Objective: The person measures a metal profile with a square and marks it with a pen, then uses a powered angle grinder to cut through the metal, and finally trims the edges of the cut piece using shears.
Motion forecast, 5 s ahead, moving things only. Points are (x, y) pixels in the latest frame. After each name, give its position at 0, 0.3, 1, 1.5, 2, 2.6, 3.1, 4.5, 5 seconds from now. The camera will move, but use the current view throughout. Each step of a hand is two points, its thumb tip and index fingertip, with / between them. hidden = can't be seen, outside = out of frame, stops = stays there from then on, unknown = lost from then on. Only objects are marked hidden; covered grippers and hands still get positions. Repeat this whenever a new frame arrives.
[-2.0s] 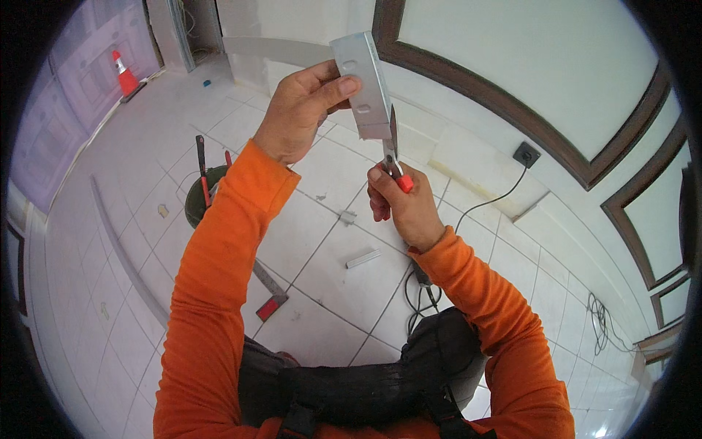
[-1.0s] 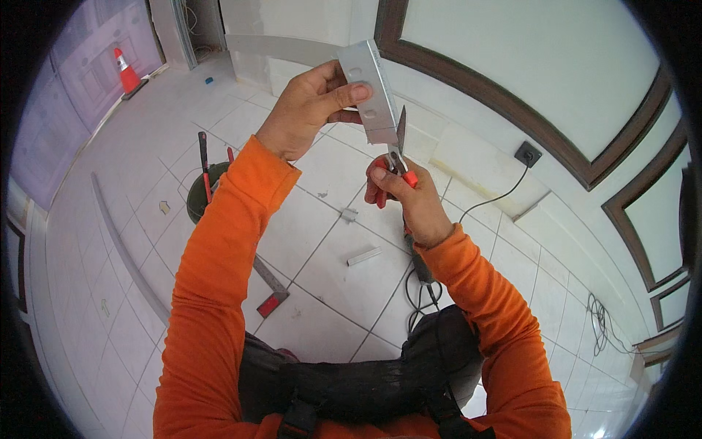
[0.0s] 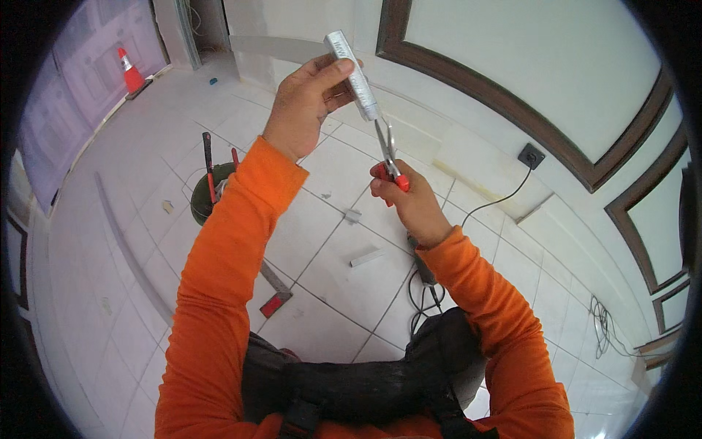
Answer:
red-handled metal shears: (391, 165) (390, 162) (395, 159) (384, 159) (364, 148) (386, 153) (367, 157) (305, 190) (309, 197)
short silver metal profile piece: (352, 76) (364, 89) (371, 91) (360, 90) (332, 77) (358, 90) (347, 87) (259, 148) (264, 151)
left hand: (344, 59)/(354, 61) (351, 71)/(365, 72) (361, 75)/(372, 77) (350, 75)/(362, 75) (339, 76)/(344, 75) (360, 80)/(362, 72) (349, 83)/(348, 62) (259, 150)/(255, 128) (262, 153)/(259, 136)
right hand: (374, 182)/(377, 177) (373, 179)/(371, 177) (377, 175)/(372, 173) (367, 175)/(365, 177) (353, 165)/(350, 163) (369, 183)/(367, 154) (348, 182)/(342, 156) (298, 217)/(292, 207) (295, 215)/(290, 208)

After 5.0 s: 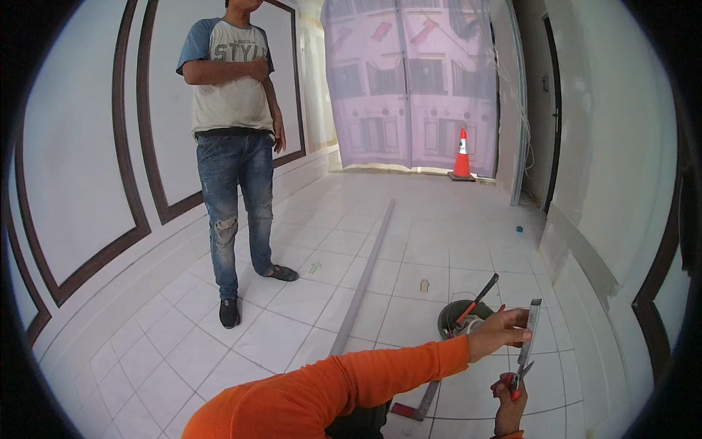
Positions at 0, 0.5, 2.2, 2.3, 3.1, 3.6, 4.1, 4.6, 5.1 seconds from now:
red-handled metal shears: (518, 380) (519, 378) (518, 380) (517, 381) (511, 373) (512, 374) (532, 365) stops
short silver metal profile piece: (530, 331) (527, 324) (528, 322) (528, 322) (513, 288) (513, 299) (517, 325) (522, 330) (515, 308)
left hand: (530, 333)/(534, 318) (528, 319)/(533, 313) (529, 314)/(534, 311) (529, 315)/(534, 310) (506, 292)/(510, 294) (511, 290)/(515, 296) (517, 311)/(517, 320) (522, 315)/(522, 324) (512, 295)/(514, 302)
right hand: (501, 382)/(502, 375) (501, 385)/(503, 379) (500, 386)/(502, 380) (500, 386)/(502, 379) (490, 381)/(490, 377) (498, 381)/(504, 374) (526, 371)/(541, 362) (520, 371)/(525, 373) (518, 369)/(527, 367)

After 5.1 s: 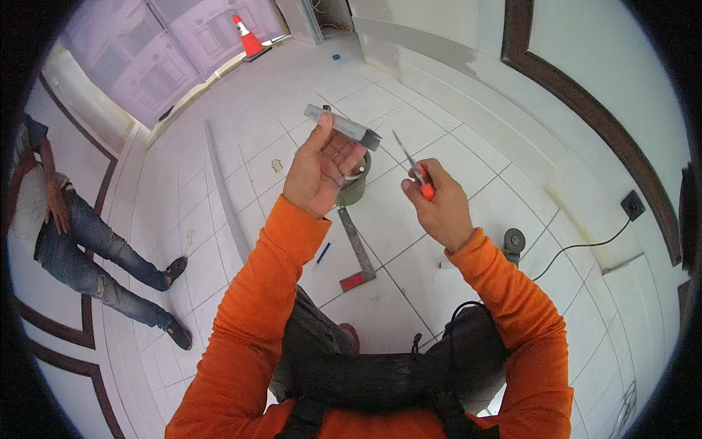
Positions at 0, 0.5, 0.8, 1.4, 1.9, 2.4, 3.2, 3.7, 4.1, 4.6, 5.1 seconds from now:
red-handled metal shears: (417, 173) (421, 172) (419, 170) (441, 165) (425, 168) (419, 166) (401, 184) (407, 190) stops
short silver metal profile piece: (343, 126) (364, 133) (367, 138) (364, 134) (340, 118) (354, 120) (349, 120) (365, 128) stops
left hand: (325, 116)/(340, 121) (351, 122)/(362, 131) (356, 125)/(369, 134) (349, 124)/(365, 127) (329, 115)/(336, 111) (351, 125)/(344, 102) (336, 119)/(344, 105) (361, 128)/(363, 115) (359, 125)/(364, 118) (362, 127)/(365, 114) (365, 129)/(365, 116)
right hand: (407, 183)/(418, 174) (410, 180)/(424, 168) (414, 180)/(426, 168) (420, 171)/(429, 178) (411, 182)/(423, 173) (417, 180)/(432, 175) (392, 207)/(397, 206) (393, 210)/(389, 204) (393, 210)/(386, 203) (394, 210)/(386, 205) (396, 208)/(395, 213)

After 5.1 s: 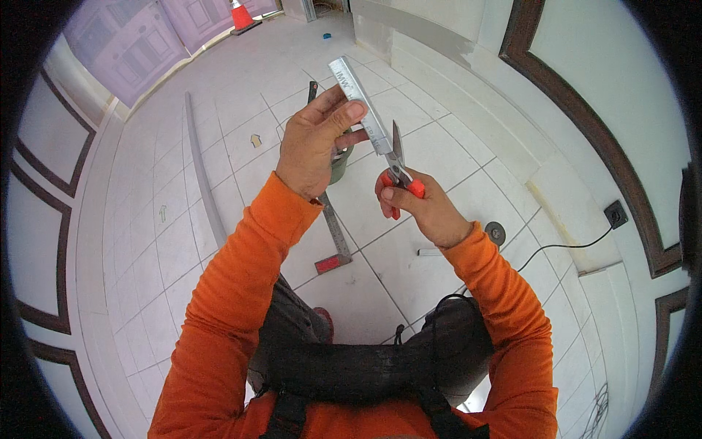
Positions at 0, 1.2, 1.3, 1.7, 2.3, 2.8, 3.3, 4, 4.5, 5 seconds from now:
red-handled metal shears: (398, 172) (398, 174) (399, 174) (400, 176) (402, 177) (405, 176) (407, 174) (489, 203) (533, 219) (487, 189)
short silver metal profile piece: (362, 104) (353, 99) (355, 101) (358, 106) (358, 112) (347, 123) (352, 144) (410, 197) (397, 235) (386, 266)
short silver metal profile piece: (429, 251) (429, 251) (429, 251) (429, 251) (429, 251) (429, 251) (429, 251) (429, 251) (448, 250) (450, 127)
left hand: (360, 105)/(359, 92) (361, 105)/(365, 84) (362, 106)/(367, 86) (367, 107)/(369, 87) (366, 110)/(369, 86) (373, 114)/(374, 87) (375, 114)/(372, 91) (406, 196)/(400, 187) (436, 257)/(438, 242) (436, 118)/(436, 118)
right hand: (384, 192)/(383, 197) (381, 191)/(381, 198) (382, 190)/(383, 197) (383, 189)/(383, 200) (383, 188)/(386, 202) (387, 186)/(387, 203) (392, 183)/(393, 201) (474, 212)/(476, 221) (516, 232)/(513, 235) (474, 199)/(470, 198)

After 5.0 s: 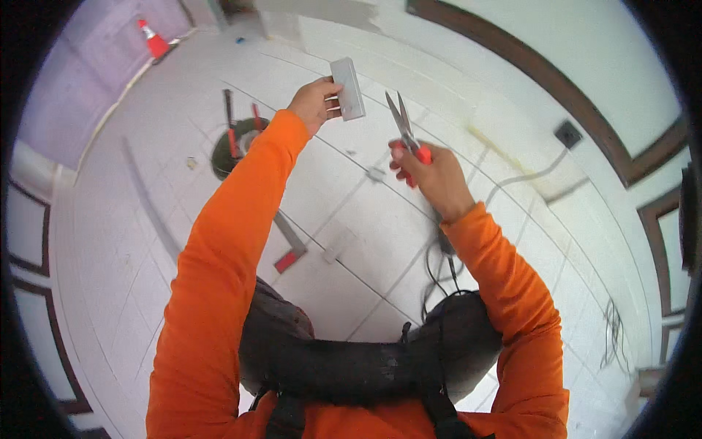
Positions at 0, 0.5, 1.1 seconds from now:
red-handled metal shears: (409, 140) (336, 152) (347, 142)
short silver metal profile piece: (348, 89) (139, 99) (189, 98)
left hand: (344, 86)/(347, 86) (262, 75)/(271, 70) (297, 78)/(302, 74)
right hand: (395, 154)/(395, 155) (330, 172)/(331, 177) (337, 163)/(330, 161)

